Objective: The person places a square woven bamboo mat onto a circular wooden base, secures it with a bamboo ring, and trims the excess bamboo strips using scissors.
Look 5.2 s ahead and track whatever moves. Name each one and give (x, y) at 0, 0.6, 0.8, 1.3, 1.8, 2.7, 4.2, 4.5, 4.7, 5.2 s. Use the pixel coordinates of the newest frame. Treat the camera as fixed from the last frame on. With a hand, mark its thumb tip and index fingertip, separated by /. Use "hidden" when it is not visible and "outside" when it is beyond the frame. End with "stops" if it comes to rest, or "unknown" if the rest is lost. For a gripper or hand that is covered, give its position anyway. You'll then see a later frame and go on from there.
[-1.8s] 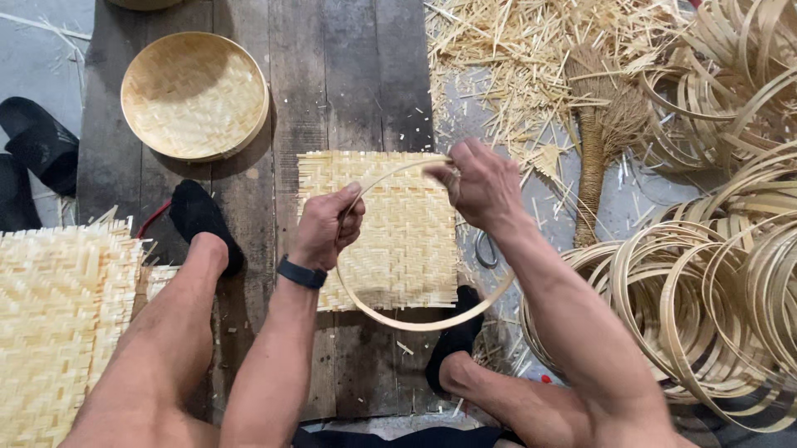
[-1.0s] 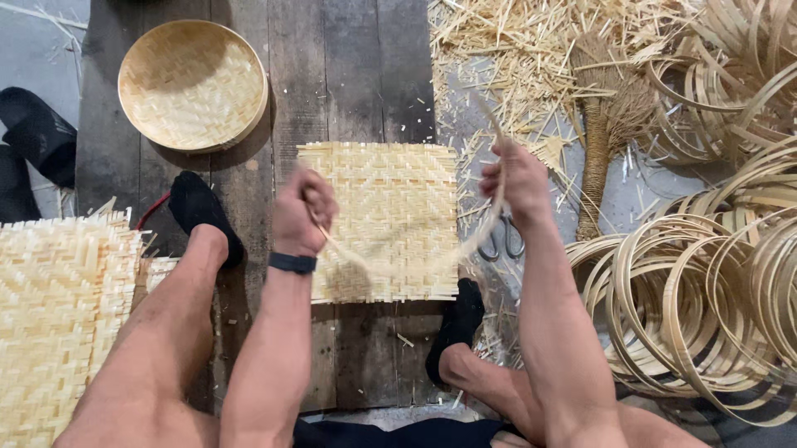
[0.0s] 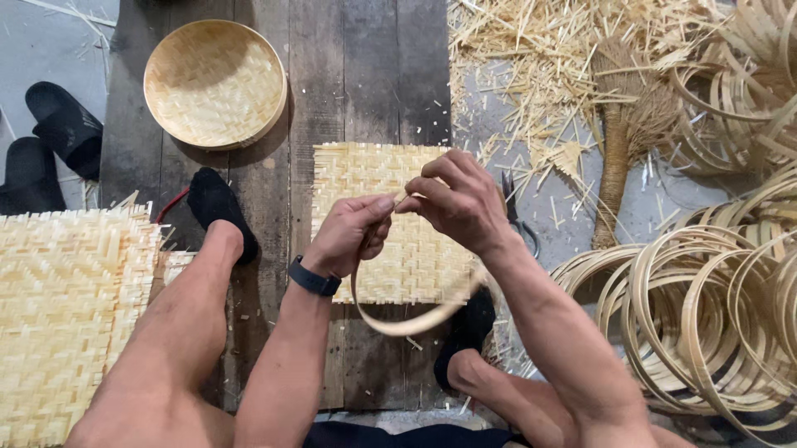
bamboo ring: (417, 264) (464, 291) (469, 299) (412, 139) (396, 188) (392, 229) (391, 230) (393, 235) (401, 236) (403, 243)
left hand: (384, 199)/(397, 210) (384, 159)/(390, 218) (379, 166)/(388, 227) (299, 155)/(322, 158) (290, 154)/(302, 175) (327, 232)/(319, 222) (333, 226)/(323, 222) (343, 214)/(328, 192) (401, 172)/(392, 151) (391, 173)/(391, 168)
right hand: (397, 213)/(407, 184) (404, 210)/(411, 204) (401, 220)/(412, 213) (526, 155)/(502, 149) (496, 171)/(486, 153) (459, 232)/(464, 223) (458, 233)/(462, 226) (393, 283)/(412, 231) (380, 310)/(373, 261) (359, 316)/(367, 272)

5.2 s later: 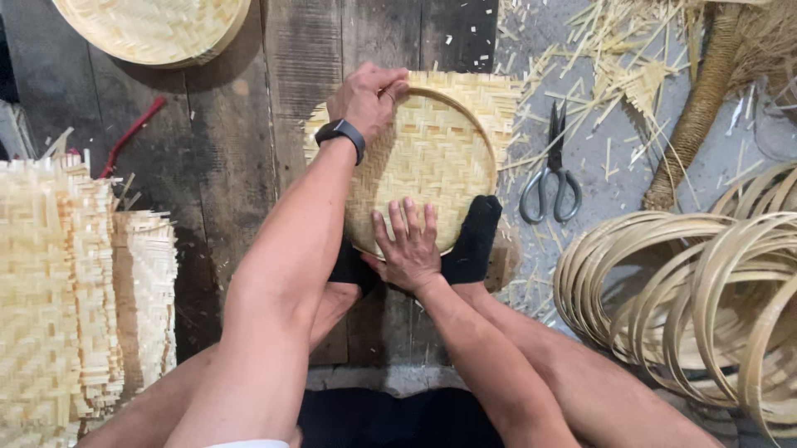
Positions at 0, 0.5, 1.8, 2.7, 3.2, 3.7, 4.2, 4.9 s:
bamboo ring: (417, 174) (410, 182) (409, 185) (411, 178) (409, 154) (401, 150) (403, 163) (414, 181)
woven bamboo mat: (417, 164) (413, 178) (404, 186) (405, 180) (410, 153) (401, 147) (404, 158) (413, 178)
left hand: (407, 82)/(406, 74) (404, 90)/(402, 95) (384, 71)/(363, 29) (339, 88)/(346, 117) (366, 115)/(332, 93) (331, 134)/(303, 122) (301, 127)/(323, 128) (411, 171)/(380, 136)
right hand: (363, 256)/(373, 210) (432, 101)/(431, 88) (381, 69)/(386, 67) (369, 75)/(391, 76) (551, 148)/(567, 134) (505, 194)/(514, 180) (509, 139)/(477, 141) (525, 177)/(550, 166)

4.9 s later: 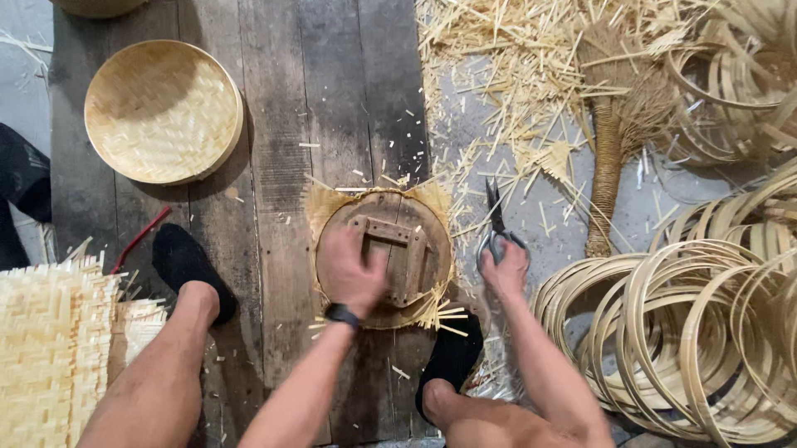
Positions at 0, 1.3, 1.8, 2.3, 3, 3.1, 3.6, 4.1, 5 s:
circular wooden base: (384, 258) (379, 262) (374, 258) (373, 262) (374, 264) stops
metal scissors: (498, 227) (449, 240) (449, 251) (450, 245) (463, 249) (449, 247) (444, 236) (437, 236) (440, 242)
left hand: (378, 251)/(350, 225) (425, 267)/(403, 228) (413, 286)/(410, 240) (425, 267)/(377, 236) (412, 299)/(389, 247) (412, 299)/(390, 247) (396, 315)/(393, 258) (426, 260)/(364, 229) (421, 281)/(378, 230)
right hand: (483, 246)/(503, 236) (460, 257)/(479, 246) (456, 257)/(477, 248) (454, 262)/(472, 249) (463, 258)/(483, 253) (454, 250)/(473, 236) (452, 244)/(471, 227) (440, 249)/(467, 222) (442, 256)/(465, 242)

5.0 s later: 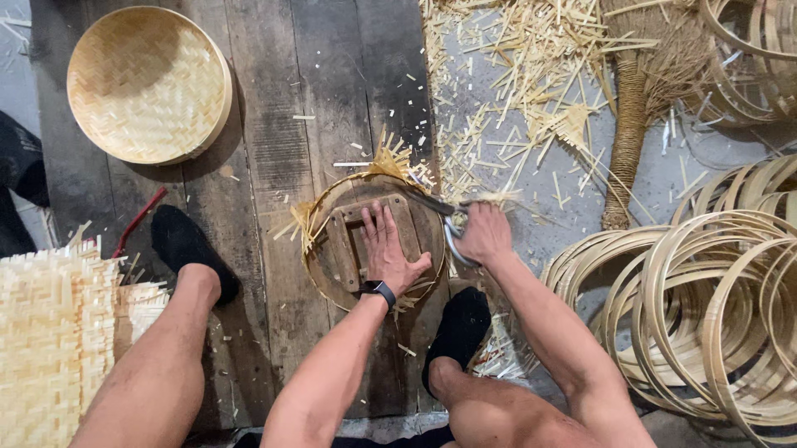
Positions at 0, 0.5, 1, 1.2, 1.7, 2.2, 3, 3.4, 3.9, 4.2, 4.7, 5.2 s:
bamboo ring: (375, 243) (372, 241) (373, 243) (369, 242) (370, 244) (371, 245) (367, 246) (368, 247) (368, 250) (371, 254) (371, 254) (368, 261)
woven bamboo mat: (375, 241) (372, 239) (373, 242) (369, 241) (370, 243) (371, 245) (367, 246) (368, 247) (368, 250) (371, 254) (371, 254) (368, 261)
circular wooden base: (375, 243) (374, 241) (373, 242) (370, 241) (370, 244) (371, 245) (367, 245) (368, 245) (368, 250) (371, 255) (371, 255) (372, 263)
metal scissors: (448, 214) (446, 209) (450, 216) (466, 222) (467, 221) (461, 221) (457, 223) (439, 207) (444, 209) (465, 198) (517, 205) (518, 208)
clump of bamboo offcuts: (463, 235) (463, 235) (463, 235) (463, 235) (463, 235) (463, 235) (463, 235) (463, 235) (463, 235) (348, 188) (365, 84) hidden
left hand: (428, 256)/(382, 204) (417, 271)/(395, 208) (399, 289)/(403, 224) (413, 269)/(376, 217) (425, 258)/(384, 221) (416, 280)/(389, 231) (387, 303)/(392, 245) (376, 305)/(394, 255) (376, 302)/(387, 273) (350, 203)/(328, 182) (378, 122)/(362, 92) (408, 202)/(401, 198)
right hand: (451, 229)/(475, 214) (458, 226)/(480, 221) (460, 225)/(477, 220) (476, 229)/(492, 228) (476, 227)/(487, 219) (473, 225)/(485, 221) (466, 224)/(479, 218) (453, 218)/(467, 199) (452, 226)/(471, 213) (473, 208)/(483, 211) (486, 235)/(500, 225) (431, 251)/(435, 257)

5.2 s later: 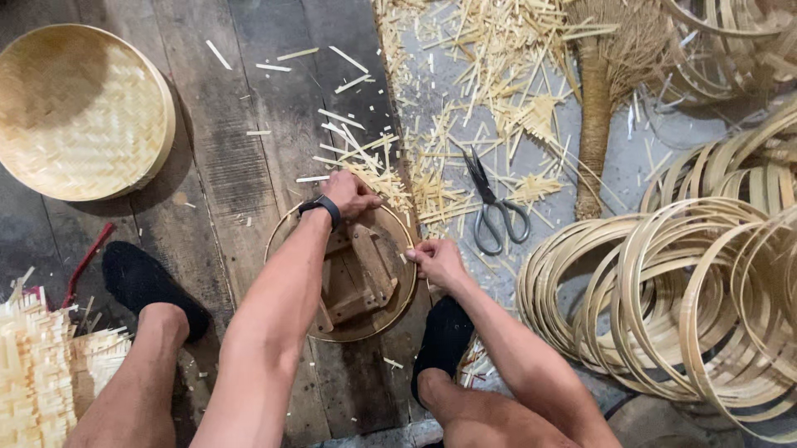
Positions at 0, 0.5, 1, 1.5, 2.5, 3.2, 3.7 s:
bamboo ring: (341, 269) (341, 264) (340, 258) (347, 237) (325, 222) (290, 205) (325, 234)
woven bamboo mat: (341, 269) (341, 264) (340, 258) (347, 237) (325, 222) (293, 207) (326, 234)
circular wooden base: (345, 270) (341, 267) (340, 260) (346, 239) (329, 229) (436, 281) hidden
left hand: (378, 201)/(371, 197) (304, 200)/(294, 206) (287, 213)/(279, 216) (289, 260)/(289, 269) (306, 268)/(280, 273) (203, 227)/(203, 207) (241, 191)/(246, 204)
right hand: (406, 249)/(411, 254) (406, 267)/(413, 265) (408, 262)/(413, 263) (417, 239)/(420, 236) (347, 250)/(365, 207) (490, 261)/(433, 245) (438, 253)/(413, 258)

